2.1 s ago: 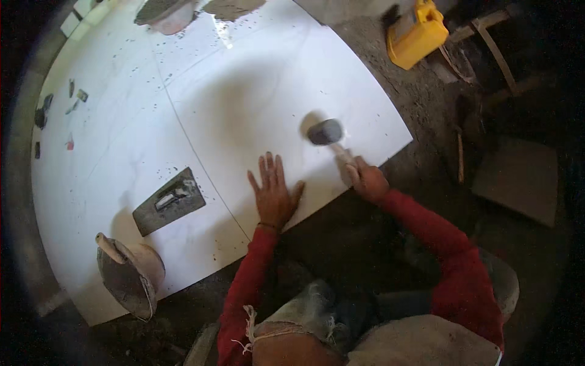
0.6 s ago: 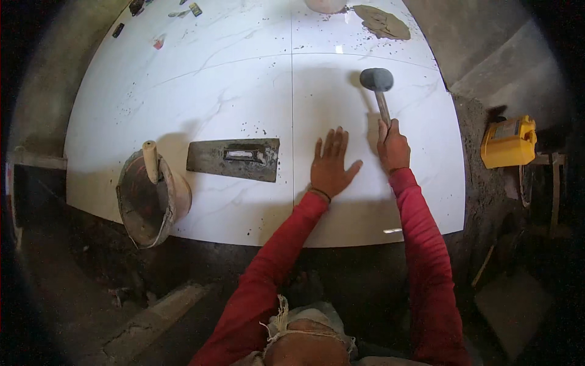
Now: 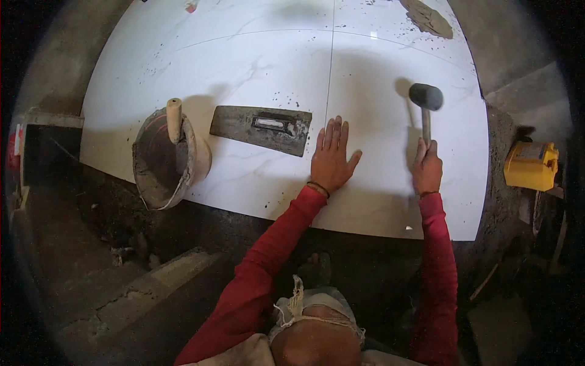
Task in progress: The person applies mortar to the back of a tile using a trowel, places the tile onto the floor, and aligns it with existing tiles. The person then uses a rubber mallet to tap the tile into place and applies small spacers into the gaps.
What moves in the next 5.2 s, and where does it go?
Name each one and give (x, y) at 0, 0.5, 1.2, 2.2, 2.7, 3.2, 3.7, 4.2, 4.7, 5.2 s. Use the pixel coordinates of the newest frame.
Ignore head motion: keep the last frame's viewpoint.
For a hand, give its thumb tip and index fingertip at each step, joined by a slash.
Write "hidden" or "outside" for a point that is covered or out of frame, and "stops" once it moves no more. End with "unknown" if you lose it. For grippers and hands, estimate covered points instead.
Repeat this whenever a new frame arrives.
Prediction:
rubber mallet with wooden handle: (426, 110) (405, 137) (406, 191) (428, 201) (453, 182) (440, 171) stops
left hand: (361, 152)/(346, 123) (351, 188)/(337, 156) (332, 231)/(323, 199) (332, 258)/(325, 223) (352, 217)/(344, 214) (309, 244)/(306, 244) (323, 265)/(315, 269) (265, 143)/(278, 152) outside/(226, 1) (198, 12)/(193, 16)
right hand: (420, 143)/(425, 149) (408, 168)/(415, 169) (408, 220)/(418, 209) (433, 229)/(433, 225) (452, 208)/(452, 202) (451, 181)/(453, 179) (427, 143)/(432, 147) (303, 103)/(303, 96) (253, 79)/(252, 57) (254, 81)/(257, 63)

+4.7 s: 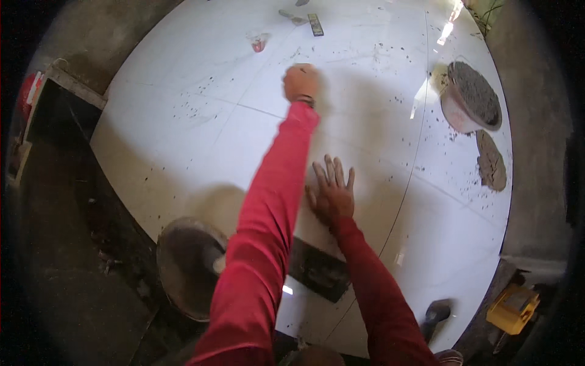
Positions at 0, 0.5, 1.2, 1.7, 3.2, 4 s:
clear plastic cup of red spacers: (260, 42) (269, 48) (359, 204) (361, 311) (354, 301) (295, 291)
left hand: (314, 68)/(314, 69) (271, 53)/(263, 54) (370, 192)/(327, 171) (365, 311)/(361, 301) (364, 295)/(356, 283) (314, 283)/(294, 275)
right hand: (315, 189)/(323, 163) (317, 198)/(326, 174) (342, 178)/(346, 163) (356, 305)/(359, 297) (363, 305)/(364, 301) (424, 201)/(420, 203)

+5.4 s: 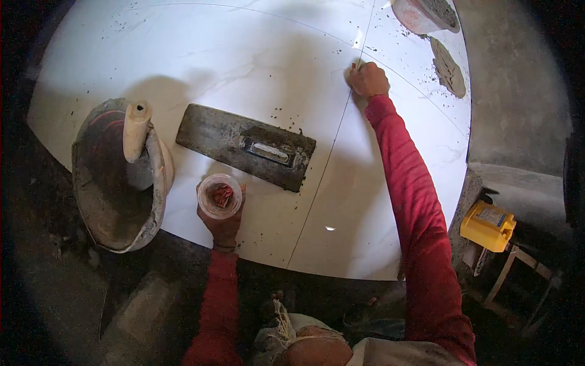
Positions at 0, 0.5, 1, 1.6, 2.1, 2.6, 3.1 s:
clear plastic cup of red spacers: (220, 196) (223, 196) (223, 191) (227, 189) (225, 190) (222, 188) (219, 184)
small red tile spacer: (354, 66) (350, 67) (351, 84) (353, 106) (345, 102) hidden hidden
left hand: (245, 188)/(220, 180) (248, 190)/(214, 177) (248, 184)/(221, 175) (247, 184)/(224, 178) (246, 184)/(223, 177) (246, 181)/(219, 172) (242, 178)/(214, 167)
right hand: (354, 69)/(363, 75) (355, 67)/(362, 68) (351, 69)/(358, 67) (358, 104)/(360, 103) (348, 100)/(355, 104) (370, 136)/(375, 140) (365, 190)/(366, 195)

